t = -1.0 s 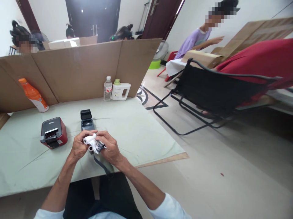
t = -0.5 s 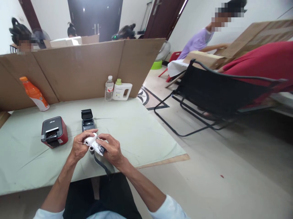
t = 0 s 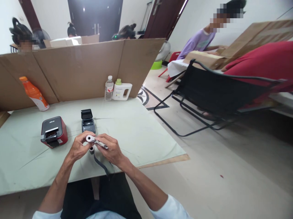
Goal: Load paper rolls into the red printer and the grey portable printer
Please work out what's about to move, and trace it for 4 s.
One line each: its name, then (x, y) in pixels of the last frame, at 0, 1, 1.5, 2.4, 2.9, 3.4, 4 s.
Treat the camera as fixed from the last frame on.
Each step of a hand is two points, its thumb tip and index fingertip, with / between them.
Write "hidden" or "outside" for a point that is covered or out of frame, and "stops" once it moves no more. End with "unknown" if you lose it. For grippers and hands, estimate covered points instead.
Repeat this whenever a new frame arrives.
white paper roll with printed end: (91, 139) (88, 123) (89, 124) (87, 120) (88, 122) (88, 121) (87, 123)
left hand: (95, 142)/(95, 137) (85, 124)/(90, 122) unknown
right hand: (97, 143)/(93, 142) (88, 132)/(86, 130) (89, 131)/(88, 129) (93, 131)/(90, 123) (91, 126)/(90, 118) (91, 124)/(90, 116) (90, 127)/(90, 128)

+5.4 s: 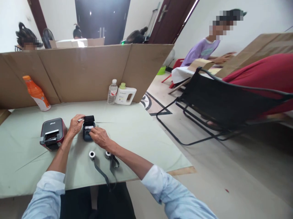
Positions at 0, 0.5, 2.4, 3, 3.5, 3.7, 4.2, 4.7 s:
grey portable printer: (89, 129) (89, 130) (89, 130) (106, 123) (118, 126) stops
left hand: (83, 120)/(86, 117) (84, 131)/(89, 129) (86, 140)/(85, 126) (103, 133)/(104, 118) (117, 135)/(117, 121) (111, 131)/(112, 121) (62, 151)/(61, 148) (55, 147)/(49, 137)

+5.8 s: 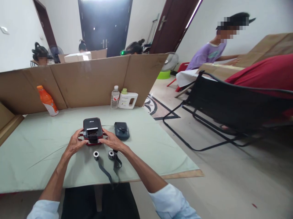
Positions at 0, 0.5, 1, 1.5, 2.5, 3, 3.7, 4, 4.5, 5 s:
white paper roll with dark strip: hidden hidden hidden (92, 131) (94, 131) (94, 128) (105, 130) (125, 143) (122, 150) (124, 150)
left hand: (88, 140)/(85, 128) (87, 140)/(86, 133) (86, 139)/(86, 134) (86, 139)/(87, 134) (88, 136)/(93, 135) (90, 130)/(92, 129) (101, 127)/(104, 129) (123, 142)/(126, 144) (114, 150)/(118, 140) (114, 156)/(117, 145)
right hand: (99, 140)/(97, 128) (98, 141)/(96, 130) (98, 141)/(96, 130) (98, 140)/(96, 132) (100, 138)/(96, 127) (99, 128)/(93, 128) (119, 135)/(116, 133) (139, 144)/(134, 130) (126, 148)/(124, 151) (124, 153)/(121, 151)

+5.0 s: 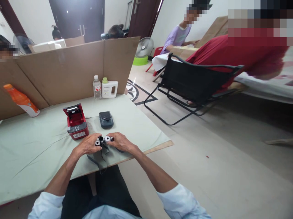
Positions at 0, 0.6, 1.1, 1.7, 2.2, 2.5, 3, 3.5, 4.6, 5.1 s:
paper roll with dark tail: (84, 149) (84, 149) (84, 149) (84, 149) hidden hidden hidden hidden (79, 149) (75, 131)
white paper roll with dark strip: (108, 139) (106, 135) (105, 138) (104, 139) (104, 138) (108, 133) (103, 136) (98, 138) (96, 142) hidden
left hand: (99, 147)/(102, 135) (109, 136)/(107, 125) (109, 141)/(108, 127) (108, 141)/(106, 125) (107, 139)/(104, 124) (105, 140)/(105, 128) (95, 143)/(98, 141) (89, 147)/(95, 141) (77, 151)/(82, 147) (69, 134)/(72, 130)
right hand: (108, 142)/(106, 141) (105, 136)/(103, 134) (104, 139)/(104, 136) (104, 139)/(101, 136) (104, 139)/(100, 135) (108, 135)/(105, 133) (103, 139)/(103, 141) (97, 141)/(96, 139) (89, 142)/(87, 137) (78, 140)/(81, 129)

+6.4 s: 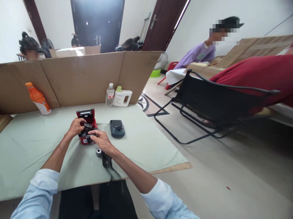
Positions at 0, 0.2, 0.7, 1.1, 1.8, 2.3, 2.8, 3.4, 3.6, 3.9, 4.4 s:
red printer with black lid: (87, 128) (87, 128) (87, 128) (87, 128) (88, 130) (88, 129) (88, 130) (79, 130) (65, 132) (59, 135) (59, 134)
right hand: (89, 137)/(88, 134) (89, 136)/(88, 134) (90, 138)/(89, 135) (88, 140)/(87, 138) (94, 144)/(90, 145) (98, 134)/(91, 127) (97, 135)/(93, 127) (83, 141)/(82, 129) (69, 144)/(68, 131) unknown

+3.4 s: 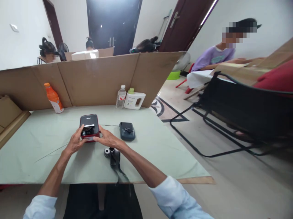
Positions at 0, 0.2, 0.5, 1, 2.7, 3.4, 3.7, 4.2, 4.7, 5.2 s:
red printer with black lid: (89, 128) (76, 129) (70, 131) stops
grey portable printer: (127, 131) (127, 131) (127, 131) (127, 131) (101, 131) stops
left hand: (86, 139)/(84, 125) (74, 139)/(71, 125) (68, 140)/(64, 128) (64, 136)/(62, 124) (98, 139)/(97, 129) (98, 132)/(98, 127) (98, 130)/(98, 128) (98, 127)/(97, 128) (98, 133)/(99, 131) (98, 135)/(98, 127)
right hand: (93, 139)/(92, 127) (80, 140)/(80, 128) unknown

